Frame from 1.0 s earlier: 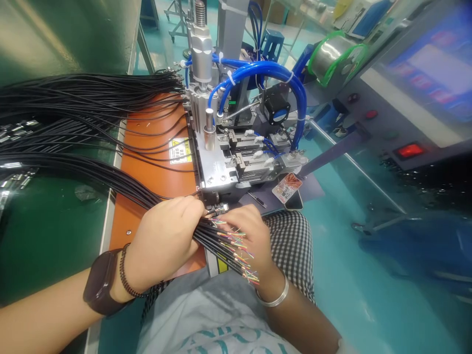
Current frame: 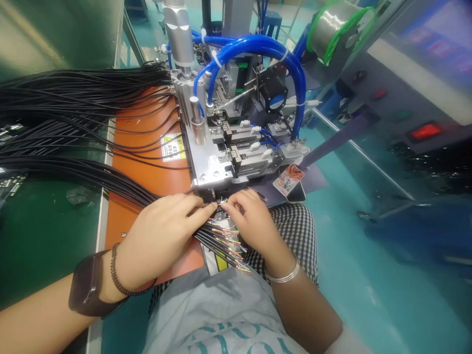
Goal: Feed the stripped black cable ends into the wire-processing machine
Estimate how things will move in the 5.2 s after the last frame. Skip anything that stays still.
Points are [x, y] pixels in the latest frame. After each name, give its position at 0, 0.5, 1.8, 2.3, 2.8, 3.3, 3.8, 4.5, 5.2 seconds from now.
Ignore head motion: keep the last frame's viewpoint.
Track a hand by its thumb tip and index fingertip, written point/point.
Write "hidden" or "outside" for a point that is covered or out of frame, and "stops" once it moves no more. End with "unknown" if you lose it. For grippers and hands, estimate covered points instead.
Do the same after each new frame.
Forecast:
bundle of black cables with stripped ends: [119, 183] [124, 184] [124, 186] [121, 190] [114, 191] [110, 185] [111, 193] [112, 190] [112, 188]
left hand: [188, 216]/[214, 207] [197, 215]/[216, 207] [199, 217]/[223, 204] [196, 216]/[209, 212] [189, 231]/[201, 216] [183, 222]/[200, 206] [192, 234]/[207, 212] [195, 227]/[212, 211] [190, 218]/[196, 221]
right hand: [223, 203]/[228, 213] [227, 204]/[229, 208] [226, 201]/[227, 206] [225, 200]/[226, 202] [233, 208]/[231, 202] [217, 225]/[209, 226] [223, 219]/[222, 219] [230, 218]/[229, 222] [222, 210]/[219, 208]

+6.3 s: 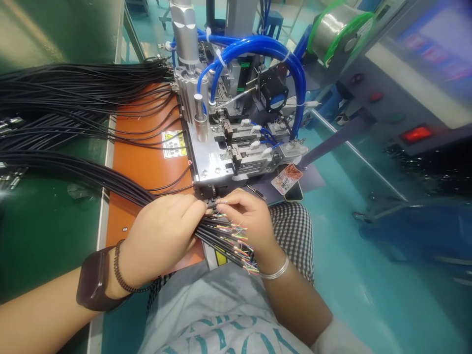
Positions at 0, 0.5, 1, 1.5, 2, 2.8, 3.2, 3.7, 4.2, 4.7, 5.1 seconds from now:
bundle of black cables with stripped ends: [120, 184] [123, 184] [124, 183] [127, 181] [132, 180] [134, 182] [127, 183] [121, 184] [120, 183] [116, 183] [116, 188]
left hand: [196, 216]/[198, 222] [197, 215]/[198, 221] [201, 219]/[205, 219] [199, 209]/[217, 203] [201, 210]/[220, 202] [203, 210]/[220, 202] [201, 210]/[224, 200] [204, 212]/[215, 205] [204, 214]/[209, 211] [192, 221]/[200, 224] [188, 228]/[200, 212]
right hand: [217, 206]/[216, 207] [217, 207]/[221, 210] [217, 209]/[223, 216] [229, 201]/[230, 206] [229, 202]/[230, 205] [229, 198]/[227, 198] [225, 198]/[227, 202] [227, 199]/[220, 195] [226, 197]/[223, 197] [225, 200]/[228, 203] [230, 207]/[228, 201]

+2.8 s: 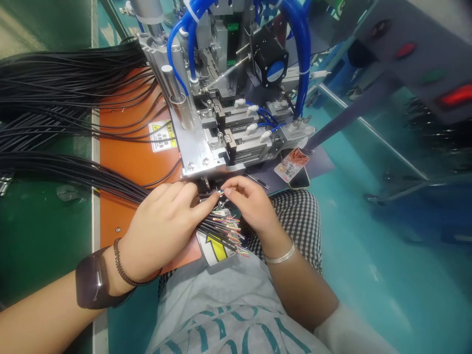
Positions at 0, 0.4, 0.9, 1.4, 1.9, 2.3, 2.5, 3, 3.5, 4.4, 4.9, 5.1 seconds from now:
bundle of black cables with stripped ends: [113, 182] [107, 184] [100, 185] [99, 184] [96, 184] [97, 190] [95, 189] [92, 181] [84, 190] [92, 183] [90, 177] [97, 178]
left hand: [196, 206]/[215, 196] [195, 206]/[219, 194] [198, 208]/[210, 200] [196, 210]/[203, 207] [185, 218]/[194, 221] [181, 226]/[193, 208] [181, 225]/[191, 223] [177, 216]/[189, 200] [183, 226]/[201, 208] [192, 221]/[192, 220] [189, 207]/[211, 194] [194, 205]/[214, 195]
right hand: [224, 191]/[223, 191] [221, 192]/[223, 196] [222, 192]/[214, 189] [222, 190]/[218, 191] [221, 193]/[225, 197] [226, 201]/[223, 195] [217, 232]/[202, 229] [209, 226]/[196, 226] [222, 208]/[218, 213] [211, 206]/[209, 214] [221, 195]/[223, 202] [225, 194]/[225, 198]

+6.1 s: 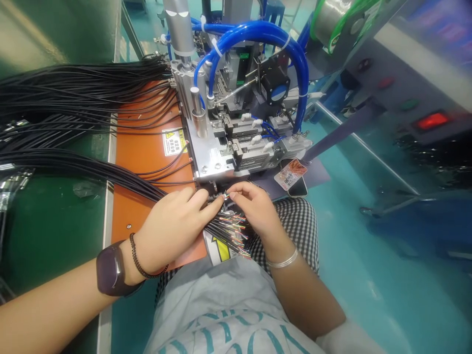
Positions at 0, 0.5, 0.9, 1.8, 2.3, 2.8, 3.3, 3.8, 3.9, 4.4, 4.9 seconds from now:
bundle of black cables with stripped ends: [125, 178] [128, 181] [126, 182] [118, 181] [110, 178] [113, 180] [115, 180] [116, 180] [117, 180] [119, 180] [120, 176]
left hand: [199, 208]/[221, 199] [199, 209]/[224, 197] [192, 211]/[200, 209] [190, 218]/[204, 198] [194, 210]/[197, 213] [195, 214]/[198, 220] [194, 213]/[195, 222] [191, 213]/[195, 222] [190, 215]/[195, 222] [197, 219]/[211, 204] [197, 208]/[218, 200]
right hand: [230, 194]/[228, 194] [228, 194]/[227, 195] [228, 193]/[229, 196] [227, 223]/[216, 227] [227, 207]/[223, 207] [220, 210]/[222, 211] [223, 202]/[220, 203] [219, 210]/[217, 210] [222, 204]/[218, 207] [222, 202]/[217, 208] [231, 198]/[230, 202]

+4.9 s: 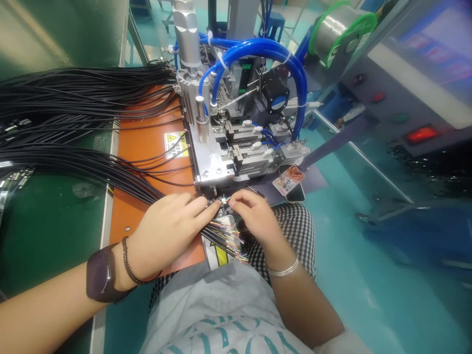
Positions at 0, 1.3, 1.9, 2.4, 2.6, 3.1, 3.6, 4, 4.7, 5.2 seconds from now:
bundle of black cables with stripped ends: [122, 178] [132, 180] [130, 181] [124, 182] [123, 182] [118, 182] [116, 175] [119, 181] [121, 181] [123, 178]
left hand: [197, 212]/[218, 204] [198, 212]/[222, 201] [194, 211]/[211, 204] [187, 214]/[197, 213] [192, 223]/[200, 215] [187, 221]/[197, 213] [184, 208]/[192, 212] [192, 217]/[205, 211] [195, 214]/[197, 222] [197, 212]/[213, 201]
right hand: [231, 202]/[230, 206] [229, 196]/[229, 202] [227, 197]/[225, 197] [226, 195]/[229, 201] [226, 196]/[229, 201] [218, 229]/[208, 227] [218, 214]/[217, 206] [226, 206]/[221, 209] [223, 206]/[219, 214] [227, 201]/[229, 207]

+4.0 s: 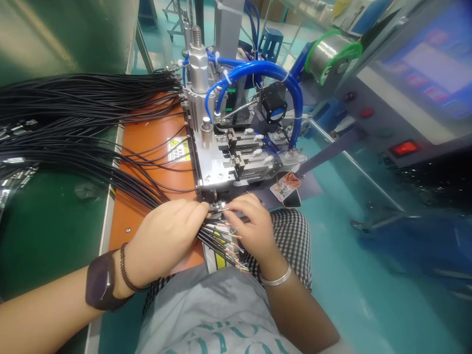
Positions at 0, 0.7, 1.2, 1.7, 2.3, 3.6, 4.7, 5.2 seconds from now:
bundle of black cables with stripped ends: [125, 183] [126, 183] [129, 179] [133, 181] [135, 183] [128, 190] [124, 177] [125, 178]
left hand: [193, 219]/[205, 214] [196, 217]/[197, 225] [198, 215]/[214, 204] [200, 215]/[218, 208] [202, 218]/[224, 205] [193, 229]/[204, 211] [189, 218]/[197, 210] [196, 219]/[205, 216]
right hand: [226, 209]/[221, 212] [223, 210]/[219, 217] [227, 205]/[228, 211] [229, 207]/[229, 211] [228, 202]/[228, 206] [226, 200]/[225, 202] [222, 226]/[214, 224] [220, 218]/[215, 216]

